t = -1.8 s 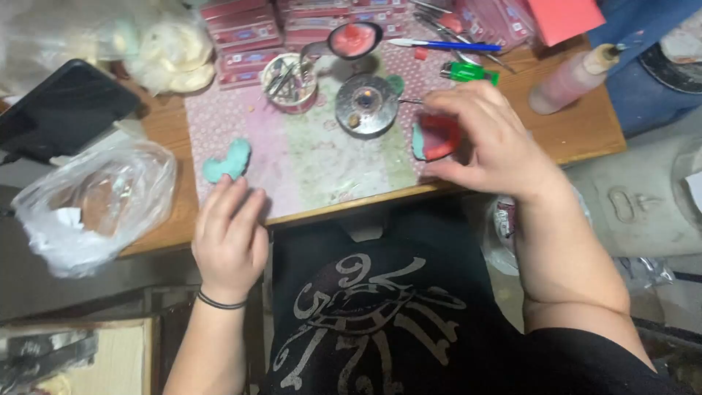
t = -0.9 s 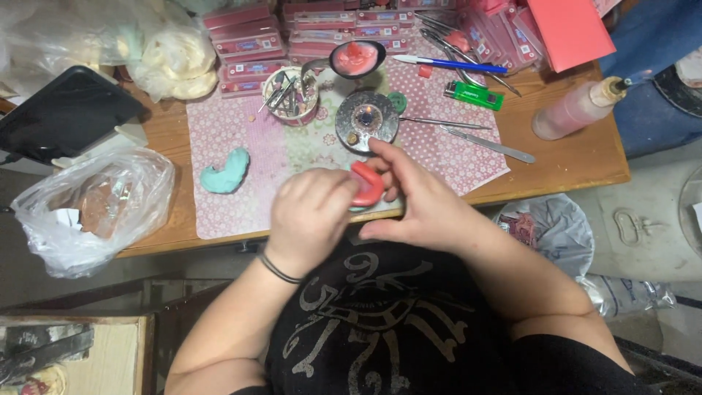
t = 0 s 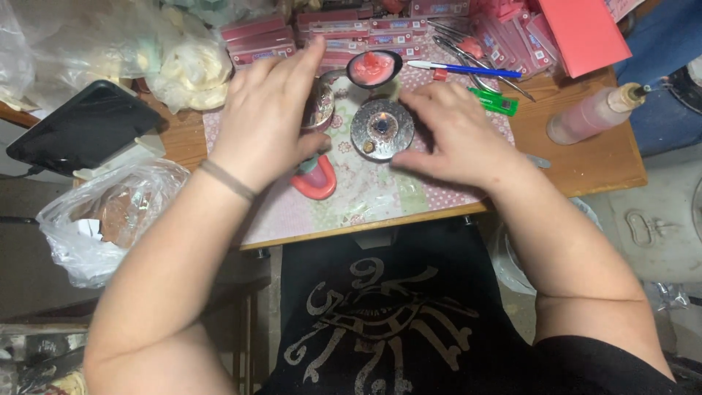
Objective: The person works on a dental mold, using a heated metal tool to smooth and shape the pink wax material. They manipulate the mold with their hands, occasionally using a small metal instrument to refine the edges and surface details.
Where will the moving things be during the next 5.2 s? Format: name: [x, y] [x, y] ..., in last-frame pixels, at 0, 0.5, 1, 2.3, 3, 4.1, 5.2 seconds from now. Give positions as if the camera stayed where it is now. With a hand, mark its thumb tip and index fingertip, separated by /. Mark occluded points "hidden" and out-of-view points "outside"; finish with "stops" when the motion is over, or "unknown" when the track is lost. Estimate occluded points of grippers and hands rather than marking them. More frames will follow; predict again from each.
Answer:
teal dental mold with pink wax rim: [314, 177] [314, 177] [314, 177] [314, 177] [323, 177] [301, 190] [317, 188]
slim metal wax spatula: [495, 133] [495, 133] [495, 133] [495, 133] [435, 131] [387, 200] [694, 219]
black ladle of pink wax: [373, 68] [379, 86] stops
small round green cap: [424, 103] [436, 98] [448, 94] stops
left hand: [326, 145]/[319, 38] [325, 146]/[330, 46] [340, 140]/[326, 67] [307, 122]/[304, 102] [339, 190]/[315, 148] [320, 199]/[298, 163] [334, 196]/[313, 164]
right hand: [393, 163]/[398, 93] [373, 148]/[407, 93] [463, 44]/[483, 36] [454, 33]/[454, 37] [477, 139]/[476, 137] [356, 224]/[380, 188] [625, 197]/[663, 215]

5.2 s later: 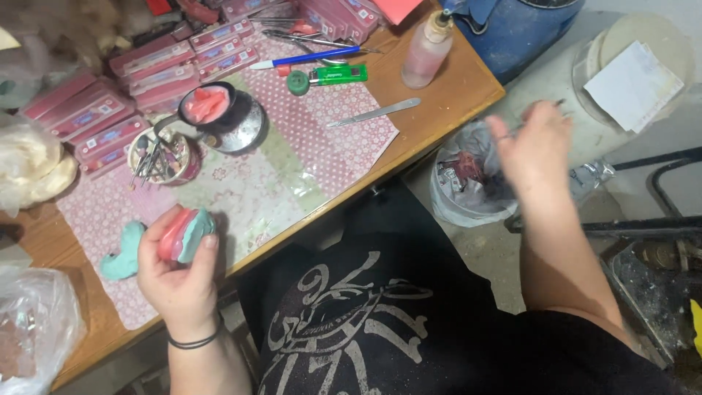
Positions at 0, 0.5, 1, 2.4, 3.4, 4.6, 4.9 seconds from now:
teal dental mold with pink wax rim: [186, 236] [181, 234] [190, 218] [209, 211] [200, 210] [199, 204] [205, 201]
slim metal wax spatula: [535, 116] [431, 123] [269, 135] [270, 110] [266, 107] [269, 103] [270, 102]
left hand: [212, 235]/[175, 213] [208, 242]/[173, 220] [221, 225]/[188, 193] [228, 215]/[210, 196] [212, 213]/[193, 197] [212, 211]/[188, 191] [221, 209]/[193, 190]
right hand: [491, 116]/[527, 119] [453, 122]/[434, 111] [262, 81]/[273, 115] [274, 94]/[259, 104] [276, 90]/[265, 100] [282, 85]/[267, 98] [281, 85]/[267, 98]

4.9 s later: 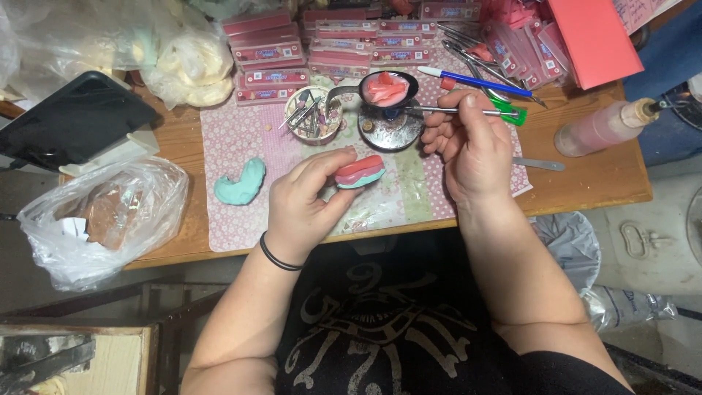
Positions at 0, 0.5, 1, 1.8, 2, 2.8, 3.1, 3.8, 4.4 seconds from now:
right hand: [471, 99]/[445, 103] [470, 98]/[445, 103] [470, 98]/[445, 103] [470, 100]/[445, 103] [470, 100]/[445, 104] [486, 98]/[460, 106] [480, 94]/[456, 97] stops

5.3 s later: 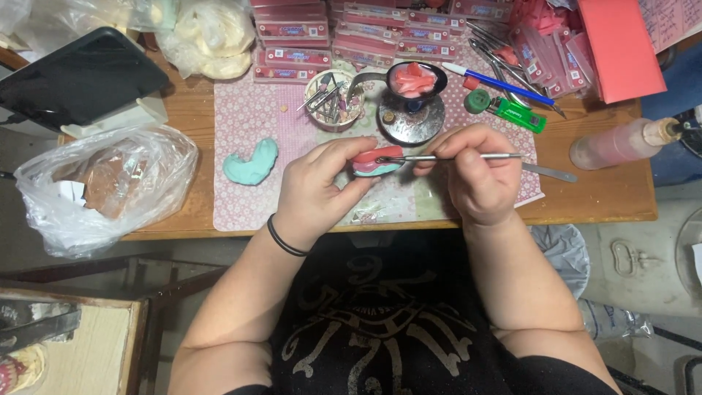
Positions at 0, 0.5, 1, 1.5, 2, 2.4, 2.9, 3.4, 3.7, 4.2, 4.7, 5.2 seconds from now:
slim metal wax spatula: [450, 157] [475, 155] [493, 108] [495, 125] [471, 153] [481, 147] [496, 108] [460, 144] [444, 165] [444, 159] [463, 143] [504, 103]
right hand: [464, 150]/[440, 155] [482, 148]/[466, 150] [508, 96]/[484, 98] [510, 116]/[480, 116] [479, 149]/[459, 152] [493, 137]/[474, 140] [513, 98]/[487, 97] [483, 135]/[456, 137] [450, 161]/[435, 160] [453, 156]/[437, 156] [476, 137]/[461, 138] [527, 97]/[495, 95]

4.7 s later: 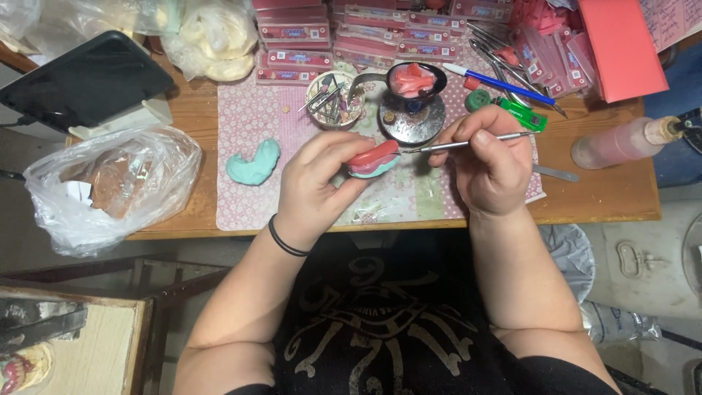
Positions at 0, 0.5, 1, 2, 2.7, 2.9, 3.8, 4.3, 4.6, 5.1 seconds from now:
slim metal wax spatula: [463, 143] [504, 103] [493, 107] [462, 145] [499, 104] [494, 106] [445, 157] [494, 119] [494, 104] [443, 156]
right hand: [476, 137]/[461, 137] [527, 96]/[495, 95] [514, 98]/[487, 98] [481, 136]/[458, 139] [521, 96]/[493, 96] [511, 93]/[486, 94] [454, 155]/[438, 155] [508, 111]/[485, 109] [512, 91]/[488, 94] [455, 148]/[437, 152]

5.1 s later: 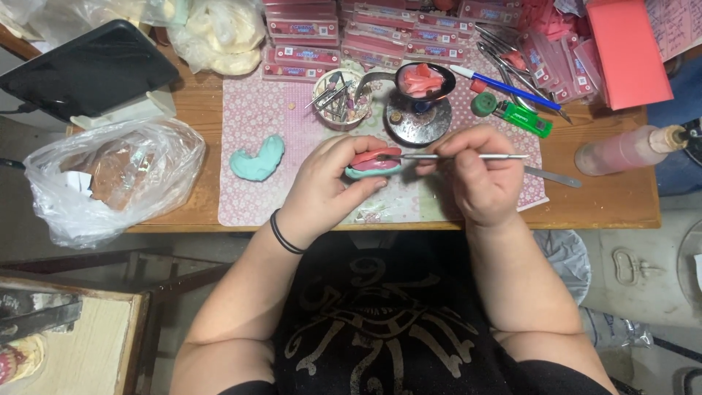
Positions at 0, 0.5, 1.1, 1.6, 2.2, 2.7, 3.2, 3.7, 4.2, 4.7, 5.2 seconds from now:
slim metal wax spatula: [452, 157] [448, 165] [506, 119] [499, 109] [459, 165] [496, 131] [498, 111] [441, 171] [453, 174] [498, 112] [450, 168]
right hand: [464, 150]/[445, 153] [452, 167]/[435, 163] [524, 112]/[497, 110] [521, 98]/[496, 99] [464, 165]/[447, 162] [508, 124]/[483, 120] [518, 100]/[492, 100] [445, 175]/[428, 170] [456, 176]/[437, 170] [518, 100]/[492, 100] [455, 169]/[435, 164]

